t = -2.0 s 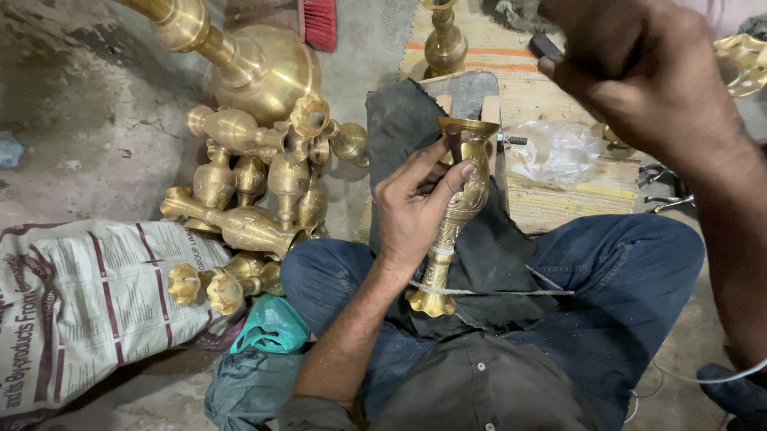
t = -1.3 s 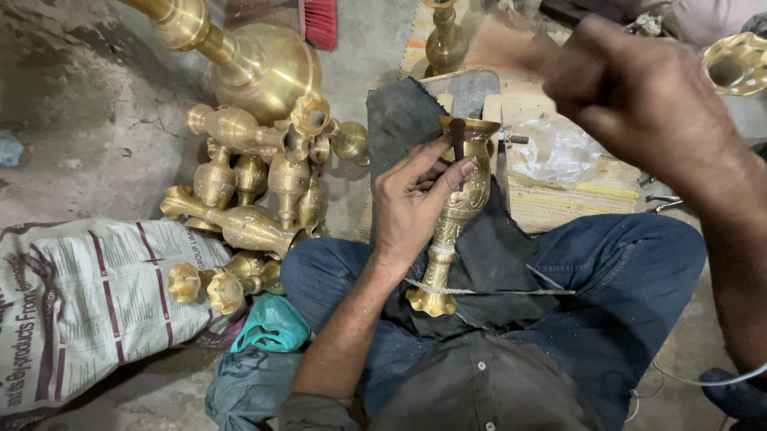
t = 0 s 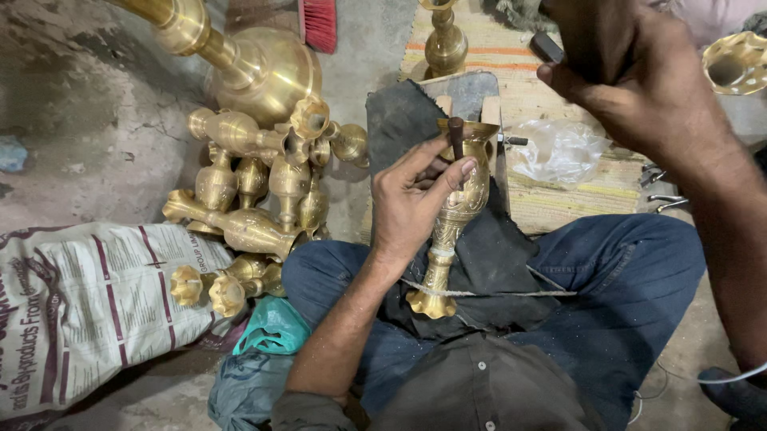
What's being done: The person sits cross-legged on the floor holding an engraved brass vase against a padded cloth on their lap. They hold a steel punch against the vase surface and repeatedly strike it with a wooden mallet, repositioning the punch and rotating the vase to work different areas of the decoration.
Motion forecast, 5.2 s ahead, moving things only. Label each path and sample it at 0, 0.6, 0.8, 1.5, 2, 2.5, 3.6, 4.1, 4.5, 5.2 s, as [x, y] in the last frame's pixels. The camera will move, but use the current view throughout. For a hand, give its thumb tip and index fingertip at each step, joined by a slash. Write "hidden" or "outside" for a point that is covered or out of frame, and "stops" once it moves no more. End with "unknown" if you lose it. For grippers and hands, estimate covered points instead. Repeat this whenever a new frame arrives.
steel punch: [458, 146] [459, 148] [458, 148] [459, 147] [457, 143] [457, 143] [456, 140] [456, 140] [447, 135] [420, 150]
wooden mallet stick: [593, 34] [532, 98] [532, 100] [534, 100] [601, 31] [574, 39] [583, 34] [517, 87] [541, 50] [507, 111]
left hand: [468, 166]/[457, 135] [467, 165]/[456, 139] [466, 165]/[457, 137] [466, 162]/[457, 137] [466, 164]/[458, 133] [464, 163]/[460, 133] [464, 161]/[455, 136] [465, 160]/[461, 132] [457, 156]/[451, 129] [436, 157]/[431, 130]
right hand: [552, 83]/[579, 47] [574, 108]/[567, 68] [580, 111]/[564, 62] [578, 110]/[570, 67] [551, 64]/[571, 42] [539, 84]/[559, 46] [547, 76]/[587, 61] [555, 103]/[561, 62] [561, 81]/[564, 25] [533, 133]/[544, 81]

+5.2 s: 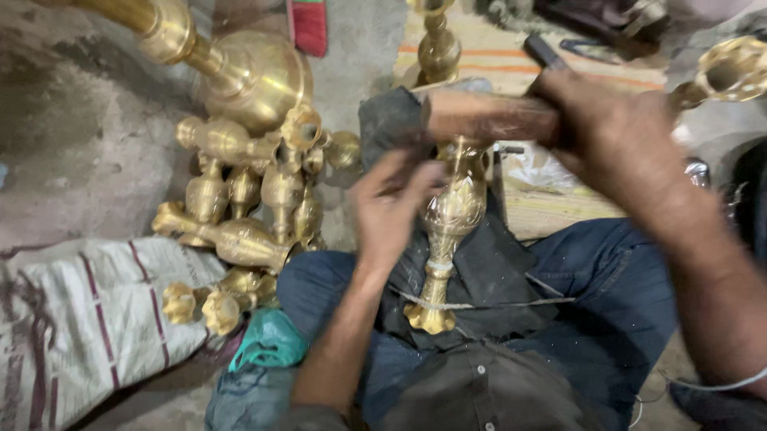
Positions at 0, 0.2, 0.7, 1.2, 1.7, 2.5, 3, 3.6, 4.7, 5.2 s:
steel punch: [415, 162] [351, 177] [411, 175] [390, 174] [475, 173] [478, 168] [480, 166] [483, 168] [484, 170] [477, 164]
wooden mallet stick: [503, 120] [491, 146] [480, 144] [458, 139] [548, 141] [605, 130] [595, 134] [584, 151] [586, 155] [566, 129]
left hand: [432, 169]/[426, 141] [360, 176]/[350, 154] [422, 187]/[418, 156] [402, 179]/[394, 152] [471, 200]/[473, 161] [471, 197]/[474, 155] [470, 195]/[477, 155] [472, 197]/[481, 156] [466, 195]/[478, 159] [473, 192]/[470, 156]
right hand: [530, 142]/[541, 89] [464, 219]/[497, 117] [453, 194]/[485, 129] [444, 182]/[493, 141] [529, 192]/[560, 146] [589, 144]/[621, 131] [596, 168]/[619, 152] [593, 162]/[622, 145] [587, 178]/[618, 158] [595, 151]/[617, 126]

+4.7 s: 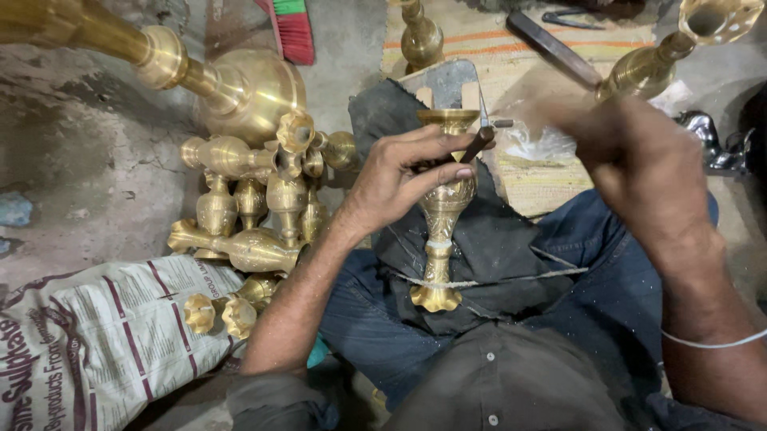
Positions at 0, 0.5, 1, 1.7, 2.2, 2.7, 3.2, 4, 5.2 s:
steel punch: [475, 147] [467, 142] [468, 144] [474, 142] [477, 143] [463, 132] [472, 135] [473, 142] [468, 132]
wooden mallet stick: [575, 120] [551, 96] [544, 116] [555, 118] [605, 101] [590, 99] [634, 59] [551, 116] [571, 81]
right hand: [580, 143]/[607, 118] [582, 115]/[600, 85] [567, 121]/[591, 108] [574, 128]/[592, 108] [585, 130]/[603, 113] [577, 124]/[604, 103] [560, 105]/[581, 96] [572, 131]/[588, 114] [577, 107]/[601, 84]

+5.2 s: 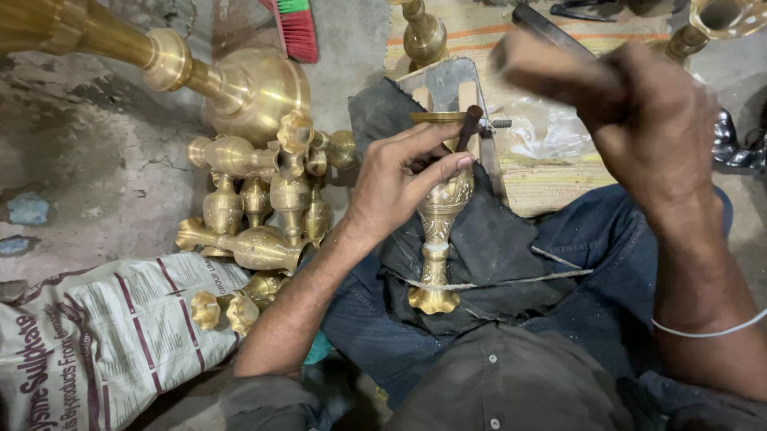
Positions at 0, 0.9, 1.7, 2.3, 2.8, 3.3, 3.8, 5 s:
wooden mallet stick: [572, 79] [601, 68] [557, 100] [570, 83] [600, 65] [646, 55] [576, 83] [603, 69]
left hand: [465, 165]/[463, 129] [462, 164]/[465, 131] [459, 157]/[464, 123] [466, 160]/[464, 126] [462, 160]/[469, 126] [463, 160]/[465, 124] [464, 157]/[466, 123] [459, 150]/[460, 122]
right hand: [579, 105]/[603, 82] [564, 121]/[595, 99] [580, 129]/[596, 101] [574, 116]/[590, 89] [563, 122]/[587, 97] [584, 92]/[605, 56] [568, 131]/[584, 93] [570, 121]/[579, 96]

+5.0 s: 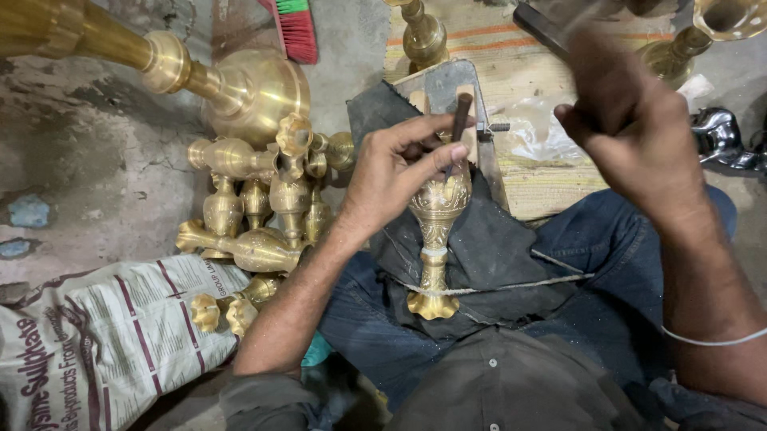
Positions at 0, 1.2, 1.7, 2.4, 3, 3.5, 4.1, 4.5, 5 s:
engraved brass vase: [437, 211] [437, 211] [436, 205] [443, 200] [470, 152] [452, 181] [447, 166] [448, 167] [435, 190]
steel punch: [459, 123] [388, 231] [416, 268] [474, 341] [470, 332] [461, 333] [444, 276] [436, 289] [406, 248]
wooden mallet stick: [603, 74] [560, 365] stops
thin grey cord: [476, 291] [476, 291] [465, 285] [493, 308] [498, 297] [475, 321] [469, 274] [451, 270] [470, 256]
left hand: [458, 154]/[459, 126] [398, 230]/[403, 218] [425, 272]/[430, 247] [477, 354]/[464, 340] [475, 341]/[466, 330] [469, 346]/[464, 333] [443, 289]/[443, 270] [434, 276]/[430, 268] [435, 237]/[428, 223]
right hand: [571, 124]/[580, 100] [563, 191]/[574, 147] [431, 111]/[443, 118] [434, 110]/[450, 115] [587, 78]/[584, 42] [477, 287]/[461, 270] [485, 288]/[484, 248] [466, 269]/[452, 251] [458, 213]/[466, 171]

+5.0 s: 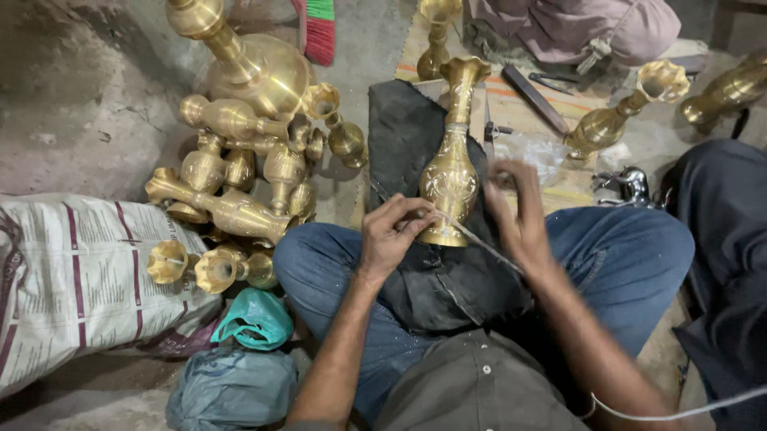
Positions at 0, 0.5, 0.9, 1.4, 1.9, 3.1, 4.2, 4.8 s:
steel punch: [410, 218] [438, 252] [439, 248] [389, 244] [410, 194] [451, 163] [459, 168] [461, 160]
wooden mallet stick: [561, 293] [561, 293] [561, 293] [561, 293] [561, 293] [532, 124] [520, 125] [545, 81]
thin grey cord: [465, 232] [472, 235] [480, 234] stops
left hand: [437, 212]/[435, 196] [444, 244]/[461, 226] [447, 236]/[463, 216] [410, 237]/[408, 218] [409, 198]/[410, 175] [460, 174]/[444, 153] [469, 174]/[457, 155] [469, 177]/[456, 148]
right hand: [469, 185]/[483, 148] [442, 104]/[456, 56] [451, 114]/[460, 62] [497, 112]/[505, 79] [549, 320]/[568, 273] [543, 139]/[535, 88] [567, 119]/[564, 84] [551, 110]/[574, 83]

